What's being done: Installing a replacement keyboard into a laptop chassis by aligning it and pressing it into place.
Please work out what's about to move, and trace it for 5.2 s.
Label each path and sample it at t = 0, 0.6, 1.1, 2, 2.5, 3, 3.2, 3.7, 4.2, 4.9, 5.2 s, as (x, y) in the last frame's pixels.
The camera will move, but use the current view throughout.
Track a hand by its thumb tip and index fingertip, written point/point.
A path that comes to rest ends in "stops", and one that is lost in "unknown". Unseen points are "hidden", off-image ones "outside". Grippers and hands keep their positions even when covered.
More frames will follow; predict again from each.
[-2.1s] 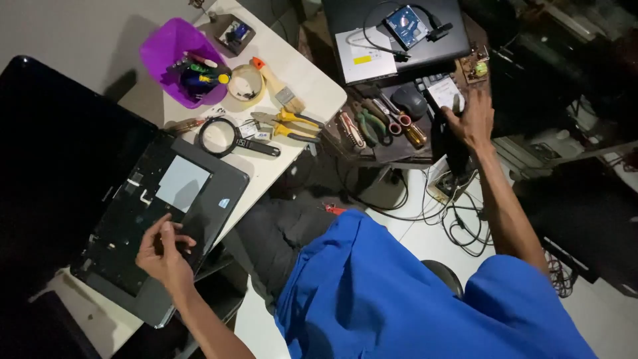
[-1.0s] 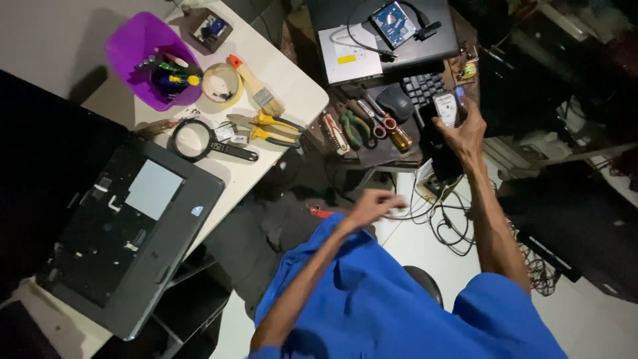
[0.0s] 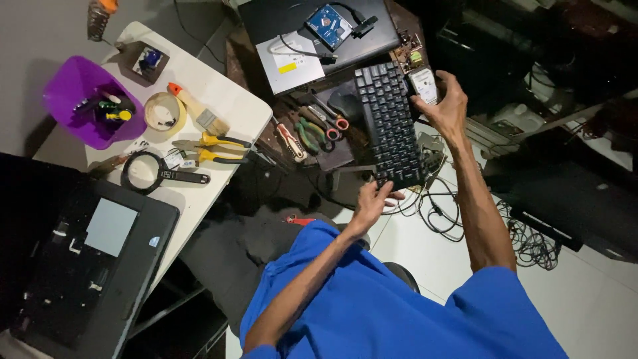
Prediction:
black laptop keyboard: (389, 127) (318, 127) (250, 141) (175, 180) (112, 236) (55, 305) (40, 312) (67, 294) (71, 294) (51, 279) (41, 292)
hard drive with white label: (424, 88) (386, 91) (388, 102) stops
left hand: (392, 183)/(398, 190) (331, 199)/(334, 208) (290, 210)/(303, 216) (191, 252)/(197, 246) outside outside outside outside outside outside outside
right hand: (410, 100)/(436, 72) (376, 109)/(395, 87) (336, 129)/(337, 114) (227, 196)/(221, 190) (154, 208)/(148, 198) (101, 234)/(89, 246) (71, 256)/(53, 266) (101, 244)/(89, 257) (118, 242)/(107, 253) (39, 219)/(18, 200) (69, 216)/(57, 205)

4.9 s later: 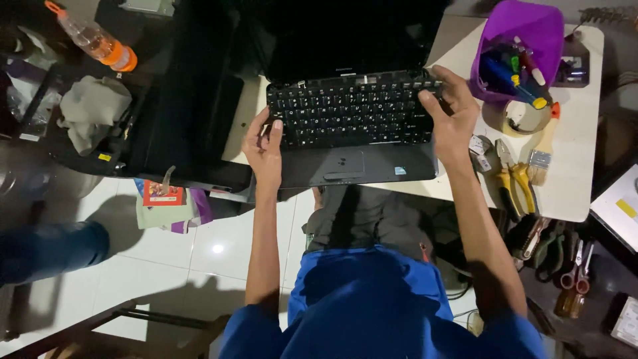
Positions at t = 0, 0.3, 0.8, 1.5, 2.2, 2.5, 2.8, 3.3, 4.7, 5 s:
black laptop keyboard: (353, 115) (345, 116) (333, 119) (336, 121) (336, 121) (337, 121) (335, 120) (335, 122) (335, 123) (350, 128)
left hand: (278, 123)/(267, 110) (273, 134)/(290, 127) (328, 120)/(324, 109) (330, 126)/(317, 111) (333, 124)/(322, 113) (333, 126)/(323, 115) (330, 130)/(321, 118) (328, 126)/(320, 114) (332, 128)/(316, 110) (310, 143)/(305, 131)
right hand: (423, 90)/(438, 67) (414, 100)/(422, 84) (401, 115)/(410, 98) (336, 136)/(350, 98) (339, 133)/(354, 96) (339, 134)/(352, 98) (338, 133)/(351, 99) (345, 132)/(358, 100) (347, 159)/(357, 103) (369, 169)/(375, 109)

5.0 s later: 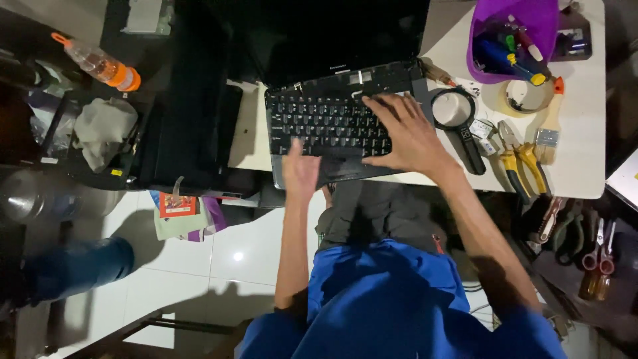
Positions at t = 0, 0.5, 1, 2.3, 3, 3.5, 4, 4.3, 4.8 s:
black laptop keyboard: (344, 124) (350, 142) (353, 138) (353, 138) stops
left hand: (307, 143)/(302, 131) (334, 148)/(323, 119) (345, 145)/(347, 118) (346, 141)/(334, 118) (345, 143)/(330, 119) (349, 142)/(329, 114) (352, 147)/(332, 113) (353, 147)/(331, 109) (353, 153)/(332, 107)
right hand: (365, 162)/(364, 102) (370, 171)/(363, 118) (355, 138)/(353, 118) (355, 138)/(357, 114) (352, 135)/(357, 115) (353, 131)/(357, 105) (346, 134)/(354, 114) (356, 121)/(361, 102) (354, 111)/(356, 107)

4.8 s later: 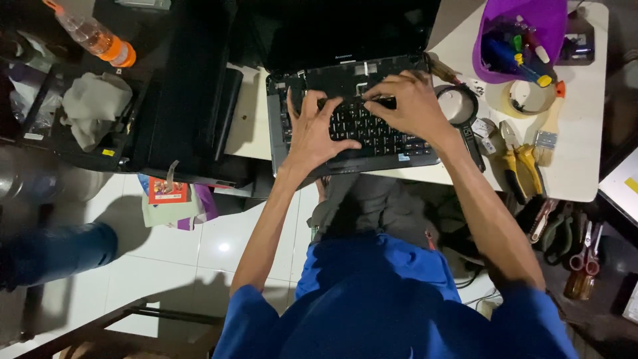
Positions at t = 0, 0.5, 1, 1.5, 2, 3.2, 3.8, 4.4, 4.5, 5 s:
left hand: (359, 147)/(341, 99) (357, 142)/(343, 102) (365, 141)/(344, 103) (363, 143)/(344, 102) (359, 120)/(359, 114) (371, 112)/(367, 105) (362, 121)/(362, 111) (366, 111)/(359, 108) stops
right hand: (365, 105)/(367, 100) (364, 106)/(365, 102) (364, 108)/(367, 105) (366, 111)/(367, 105) (409, 135)/(398, 120) (404, 124)/(398, 103) (381, 114)/(380, 111) (376, 106)/(376, 100) stops

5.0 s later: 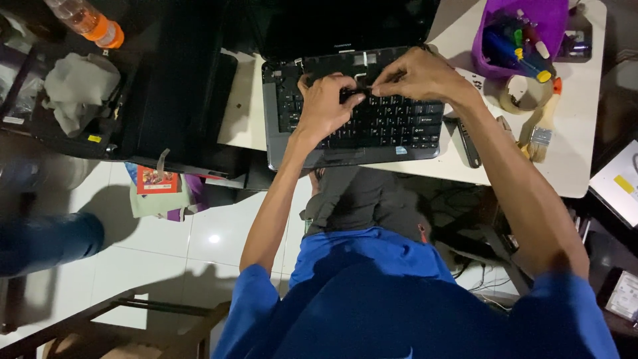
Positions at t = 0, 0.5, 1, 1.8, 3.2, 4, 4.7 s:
left hand: (363, 97)/(358, 94) (365, 94)/(363, 95) (362, 96)/(359, 99) (364, 96)/(357, 102) (367, 99)/(366, 97) (366, 101)/(369, 99) (360, 104)/(380, 90)
right hand: (373, 93)/(374, 89) (374, 95)/(373, 92) (372, 96)/(372, 92) (373, 99)/(372, 95) (377, 99)/(379, 94) (380, 103)/(376, 95) (420, 118)/(412, 104)

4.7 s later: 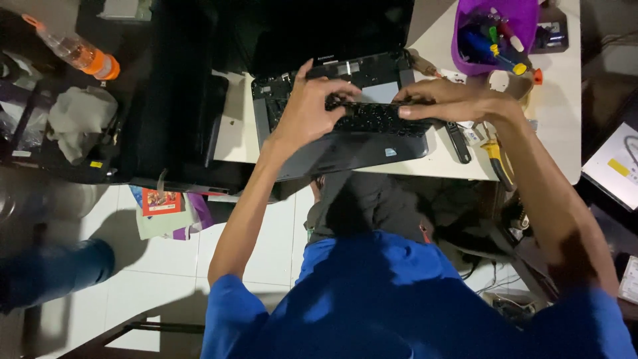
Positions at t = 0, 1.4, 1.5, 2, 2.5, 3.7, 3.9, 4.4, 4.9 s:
black laptop keyboard: (354, 117) (359, 54) (356, 56) (336, 73) (336, 82) (319, 87) (319, 85) (325, 95) (324, 90)
left hand: (344, 109)/(361, 93) (334, 88)/(303, 63) (335, 93)/(291, 69) (364, 108)/(303, 69) (350, 113)/(327, 79) (350, 109)/(336, 82) (352, 103)/(335, 79) (360, 111)/(345, 88) (361, 113)/(347, 92)
right hand: (401, 116)/(394, 104) (417, 87)/(415, 54) (418, 88)/(414, 57) (400, 111)/(391, 79) (381, 128)/(369, 87) (383, 103)/(393, 84) (387, 93)/(391, 84) (375, 92)/(380, 82) (378, 88)/(384, 76)

